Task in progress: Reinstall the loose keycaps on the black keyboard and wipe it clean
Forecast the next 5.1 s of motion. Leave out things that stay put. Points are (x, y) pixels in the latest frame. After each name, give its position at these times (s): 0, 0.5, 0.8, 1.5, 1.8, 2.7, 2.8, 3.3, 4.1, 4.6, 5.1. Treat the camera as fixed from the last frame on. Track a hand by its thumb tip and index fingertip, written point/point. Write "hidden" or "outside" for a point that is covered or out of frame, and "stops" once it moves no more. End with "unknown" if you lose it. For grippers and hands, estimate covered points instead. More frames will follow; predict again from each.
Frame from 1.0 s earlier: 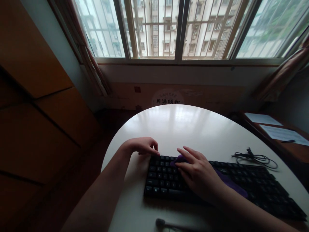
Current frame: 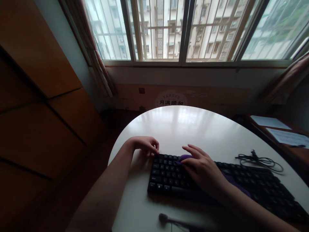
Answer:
purple cleaning cloth: (186, 159) (177, 160) (176, 160) (177, 158) (183, 156) (169, 159) (169, 160) (168, 159) (167, 159) (165, 160) (157, 158)
right hand: (186, 162)/(181, 163) (179, 165)/(174, 161) (179, 166)/(175, 167) (180, 165)/(175, 165) (182, 158)/(183, 159) (173, 166)/(171, 169) (172, 166)/(170, 169) (172, 165)/(171, 166) (169, 167)/(163, 166) (170, 163)/(165, 166) (162, 156)/(161, 162)

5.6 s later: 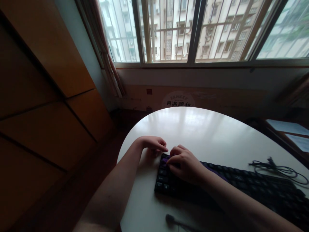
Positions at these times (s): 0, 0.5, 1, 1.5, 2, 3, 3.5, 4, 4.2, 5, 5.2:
purple cleaning cloth: (167, 160) (173, 157) (172, 158) (170, 159) (206, 169) (171, 166) (170, 166) (171, 166) stops
left hand: (170, 153)/(162, 152) (170, 153)/(163, 152) (169, 154)/(165, 152) (168, 154)/(165, 152) (166, 156)/(164, 152) (168, 159)/(163, 152) stops
right hand: (170, 165)/(166, 168) (171, 164)/(167, 166) (167, 168)/(161, 165) (169, 169)/(162, 169) (167, 173)/(160, 172) (172, 178)/(172, 186) (171, 177)/(174, 186) (171, 176)/(174, 185) (174, 180)/(174, 187) (175, 184)/(177, 193) (172, 186)/(173, 193)

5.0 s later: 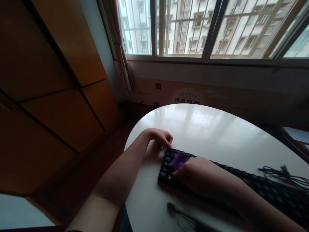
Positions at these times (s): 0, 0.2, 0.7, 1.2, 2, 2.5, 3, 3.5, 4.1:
purple cleaning cloth: (179, 160) (178, 160) (182, 161) (188, 166) (216, 186) (193, 178) (174, 156) hidden hidden
right hand: (178, 176)/(179, 184) (175, 177)/(176, 184) (171, 169)/(172, 176) (170, 182)/(174, 187) (197, 169)/(199, 174) (179, 163)/(176, 164) (177, 159)/(177, 162) (179, 160)/(178, 161) (181, 159)/(178, 161)

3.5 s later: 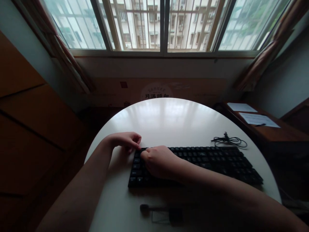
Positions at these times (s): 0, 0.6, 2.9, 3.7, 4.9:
purple cleaning cloth: hidden hidden (204, 184) (159, 169) (159, 169)
right hand: (147, 161)/(147, 162) (149, 159)/(147, 162) (222, 154)/(215, 155) (152, 162)/(149, 159) (153, 160)/(150, 159)

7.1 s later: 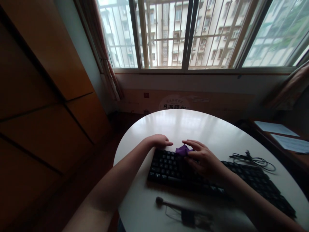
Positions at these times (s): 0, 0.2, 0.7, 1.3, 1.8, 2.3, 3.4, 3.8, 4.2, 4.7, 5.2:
purple cleaning cloth: (183, 155) (181, 156) (182, 154) (180, 154) (184, 155) (183, 155) (198, 148) (221, 179) (202, 183) stops
right hand: (186, 159)/(185, 162) (184, 164)/(181, 165) (183, 169)/(177, 167) (181, 170)/(177, 170) (189, 167)/(188, 168) (188, 170)/(187, 172) (204, 151)/(197, 152) (209, 161)/(219, 170) (194, 166)/(189, 164) (190, 164)/(187, 162) (193, 164)/(188, 162)

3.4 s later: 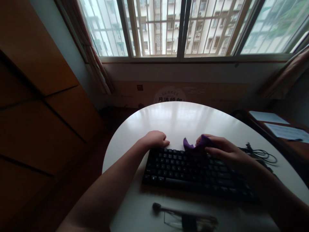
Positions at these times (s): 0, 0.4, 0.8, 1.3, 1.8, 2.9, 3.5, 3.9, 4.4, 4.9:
purple cleaning cloth: (198, 146) (229, 185) (203, 184) (199, 182) (201, 183) (204, 183) (231, 164) (212, 174) (206, 177) (205, 177)
right hand: (206, 150)/(198, 151) (213, 163)/(225, 173) (194, 165)/(188, 164) (188, 162)/(185, 161) (192, 162)/(187, 161) (196, 164)/(186, 161) (226, 141)/(228, 145) (205, 164)/(204, 164) (200, 164)/(199, 164) (200, 165)/(198, 165)

